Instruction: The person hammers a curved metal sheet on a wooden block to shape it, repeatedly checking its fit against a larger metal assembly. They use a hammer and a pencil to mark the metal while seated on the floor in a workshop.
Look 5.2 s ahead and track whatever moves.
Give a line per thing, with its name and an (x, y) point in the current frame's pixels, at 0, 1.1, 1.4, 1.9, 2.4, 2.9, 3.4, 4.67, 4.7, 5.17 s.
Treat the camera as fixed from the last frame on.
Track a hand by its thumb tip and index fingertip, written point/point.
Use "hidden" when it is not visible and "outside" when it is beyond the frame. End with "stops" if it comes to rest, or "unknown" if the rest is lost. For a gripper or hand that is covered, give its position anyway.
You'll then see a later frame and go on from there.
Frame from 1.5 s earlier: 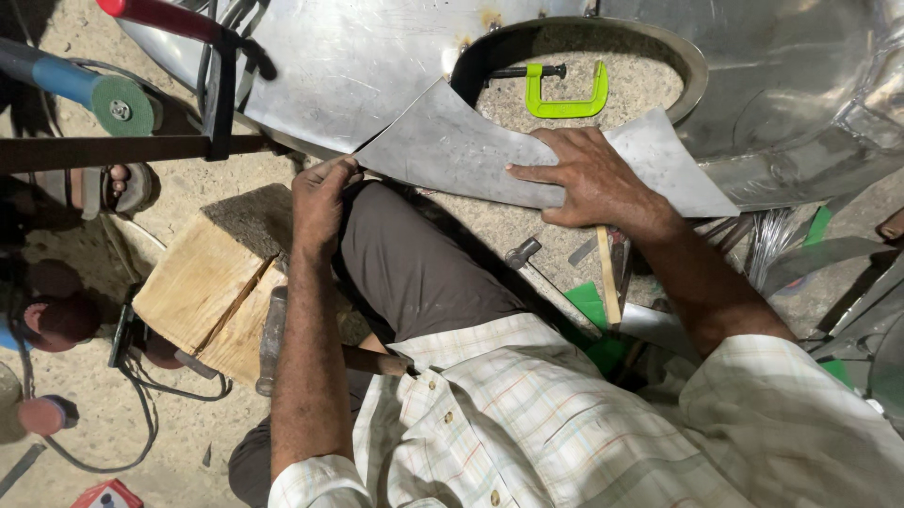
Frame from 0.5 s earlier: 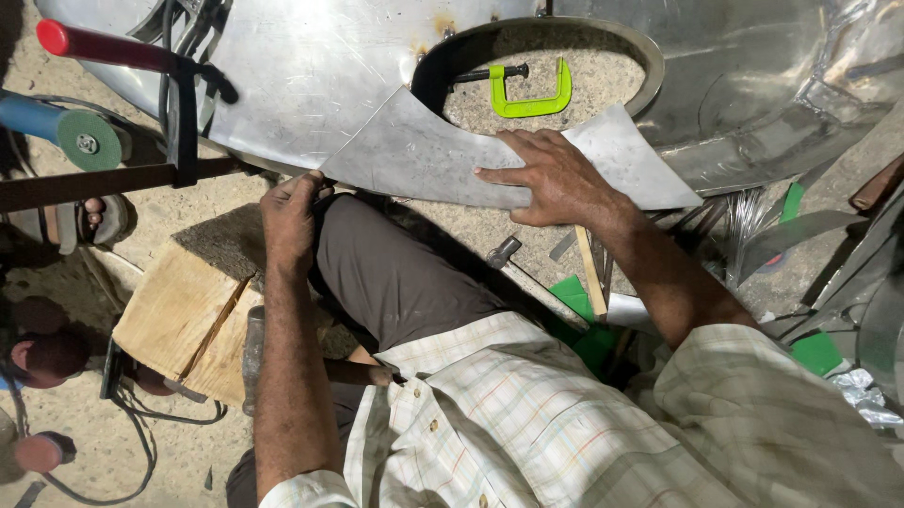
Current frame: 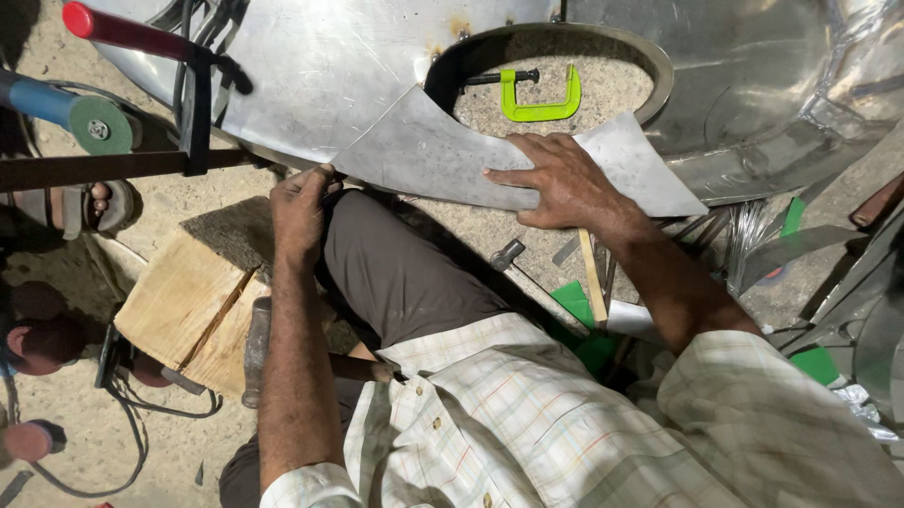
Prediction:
curved metal sheet: (511, 169) (528, 164) (532, 163) (535, 163) (539, 162) (541, 162) (539, 160) (545, 159) stops
left hand: (326, 166)/(336, 176) (346, 154)/(356, 157) (353, 150)/(363, 157) (372, 154)/(369, 159) (386, 163)/(379, 163) (391, 163)/(383, 166) (388, 169)/(377, 165) (392, 162)/(386, 167) stops
right hand: (526, 215)/(490, 180) (545, 202)/(509, 169) (548, 203)/(513, 169) (556, 203)/(523, 168) (562, 206)/(527, 169) (561, 208)/(527, 170) (561, 206)/(524, 174) (561, 206)/(529, 167) stops

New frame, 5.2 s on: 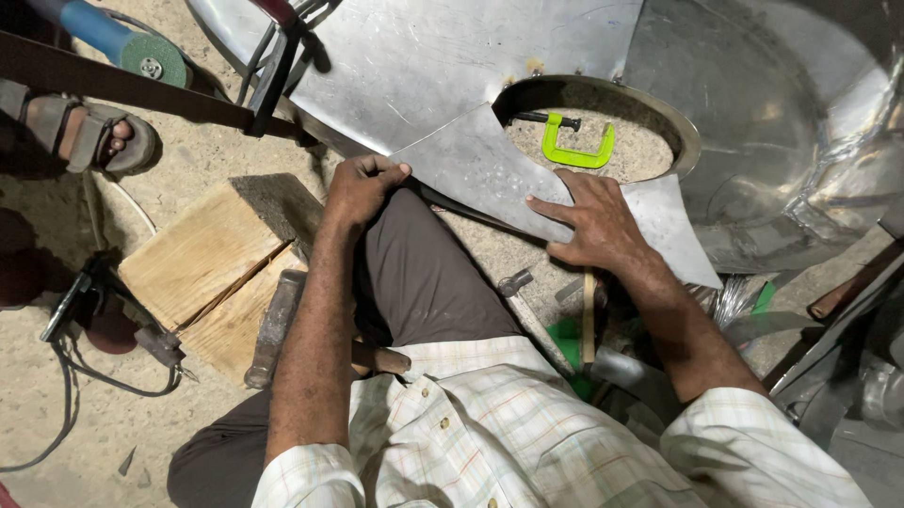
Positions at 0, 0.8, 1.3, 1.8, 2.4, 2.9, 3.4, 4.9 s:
curved metal sheet: (551, 199) (526, 208) (547, 209) (502, 195) (460, 172) (428, 131) hidden (250, 455)
heavy hammer with brown wooden handle: (277, 330) (277, 330) (277, 330) (277, 330) (277, 330) (277, 330) (277, 330) (354, 223)
left hand: (407, 169)/(401, 176) (381, 175)/(353, 173) (498, 232)/(536, 163) (479, 233)/(498, 164) (445, 213)/(487, 144) (387, 190)/(463, 88) unknown
right hand: (555, 247)/(532, 206) (533, 249)/(504, 211) (555, 251)/(530, 207) (534, 365)/(538, 361) (592, 337)/(588, 327) (589, 354)/(594, 338) (561, 307)/(560, 301) (500, 189)/(456, 122)

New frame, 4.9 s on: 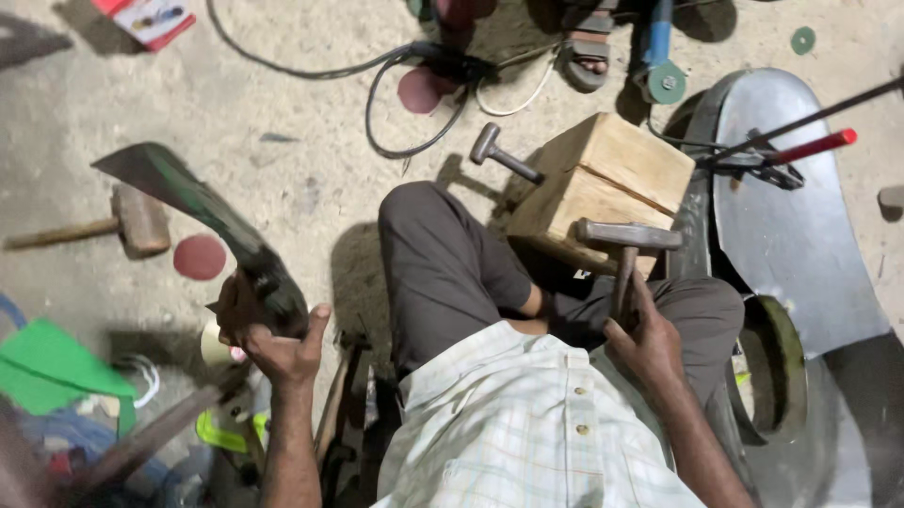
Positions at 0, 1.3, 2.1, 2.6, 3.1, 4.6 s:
curved metal sheet: (233, 233) (263, 9) hidden hidden (331, 189) (334, 207)
left hand: (320, 304)/(271, 301) (266, 142)/(220, 26) unknown
right hand: (605, 326)/(638, 269) (423, 477)/(438, 458) (533, 308)/(558, 309) (555, 466)/(600, 484) (612, 488)/outside (550, 344)/(557, 327)

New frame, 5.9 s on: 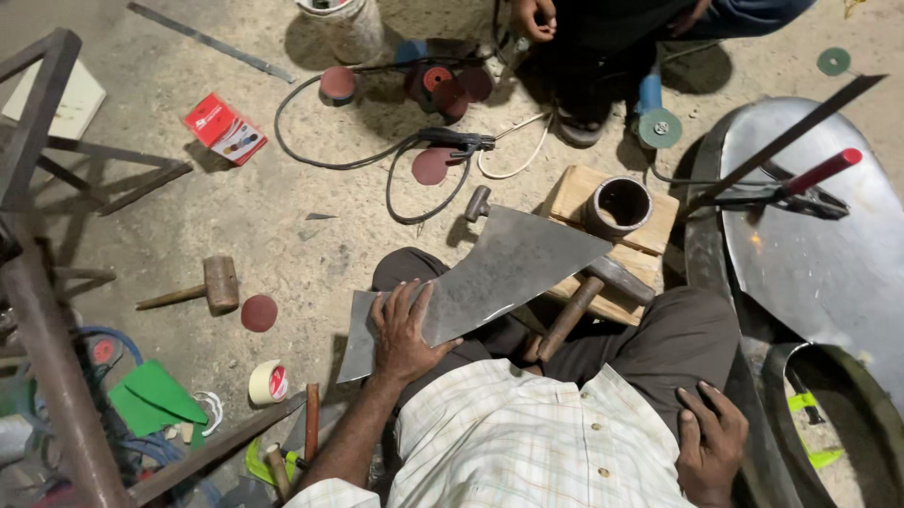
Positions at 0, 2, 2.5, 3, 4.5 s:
curved metal sheet: (459, 294) hidden hidden (493, 246) (672, 459)
left hand: (459, 344)/(430, 284) (447, 350)/(454, 301) (376, 290)/(379, 216) (376, 254)/(409, 182) (614, 387)/(599, 370)
right hand: (685, 408)/(682, 394) (820, 298)/(835, 283) (661, 340)/(656, 322) (600, 340)/(592, 311) outside

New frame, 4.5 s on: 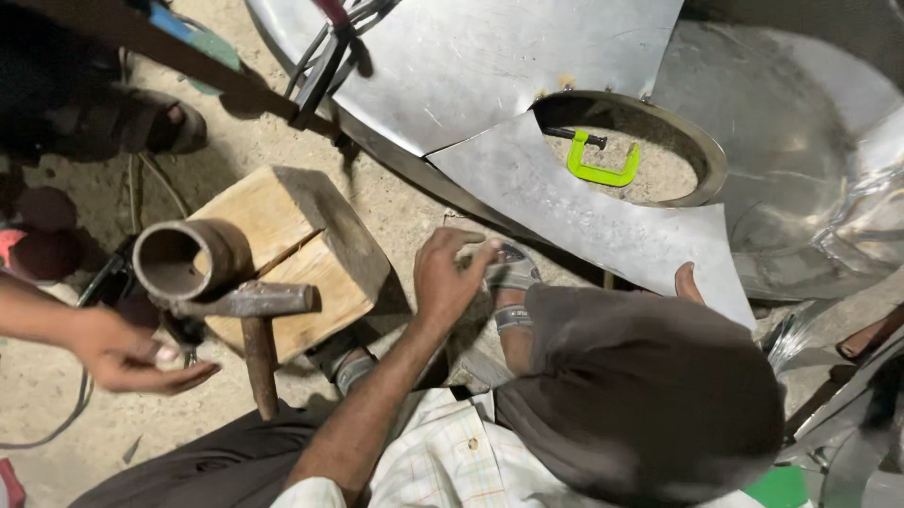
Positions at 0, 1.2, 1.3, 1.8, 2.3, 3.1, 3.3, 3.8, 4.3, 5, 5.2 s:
curved metal sheet: (593, 226) (569, 271) (561, 276) (528, 272) (526, 277) (548, 288) (547, 288) (549, 291) (552, 295) (586, 273) (599, 273)
orange pencil with blue end: hidden (786, 379) (750, 330) (546, 174) (510, 183) (524, 194) (520, 191) (520, 194) (518, 199) (599, 198) (617, 193)
left hand: (500, 246)/(484, 239) (539, 307)/(586, 236) (533, 306)/(581, 236) (503, 316)/(552, 237) (485, 316)/(536, 243) (504, 320)/(538, 258) (502, 317)/(539, 258) (504, 316)/(540, 261) (505, 312)/(529, 274) (553, 299)/(593, 245) (561, 312)/(604, 242)
right hand: (666, 254)/(642, 256) (769, 327)/(733, 335) (758, 282)/(720, 287) (521, 179)/(516, 172) (493, 190)/(494, 177) (514, 191)/(508, 181) (509, 186)/(506, 180) (506, 192)/(502, 185) (503, 196)/(501, 188) (582, 189)/(580, 186) (610, 187)/(611, 186)

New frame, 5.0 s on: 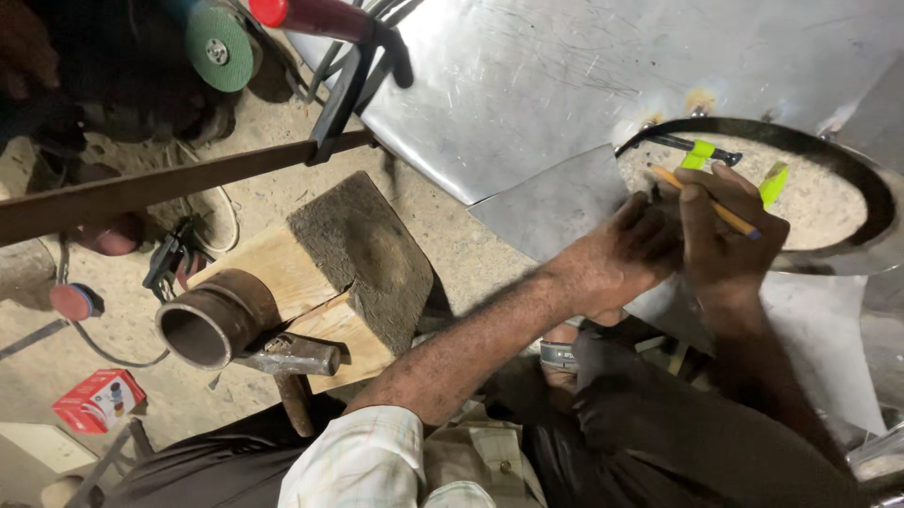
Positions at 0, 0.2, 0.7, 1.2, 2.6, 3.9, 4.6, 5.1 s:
curved metal sheet: (664, 275) (681, 277) (676, 262) (646, 108) (337, 328) (265, 331) (274, 311) (361, 345)
orange pencil with blue end: (705, 202) (732, 202) (778, 211) (832, 201) (455, 302) (656, 331) hidden hidden
flat pale wooden stick: (671, 378) (671, 378) (671, 378) (671, 378) (671, 378) (671, 378) (761, 419) hidden
left hand: (617, 294)/(682, 245) (623, 309)/(697, 244) (617, 300)/(699, 236) (713, 173)/(816, 134) (285, 309)/(307, 323) (201, 306)/(241, 321) (210, 308)/(245, 300) (275, 331)/(269, 317)
right hand: (684, 186)/(684, 179) (725, 194)/(727, 189) (774, 207)/(772, 178) (836, 196)/(832, 138) (451, 318)/(432, 306) (635, 319)/(663, 300) (746, 313)/(747, 292) (716, 240)/(732, 212)

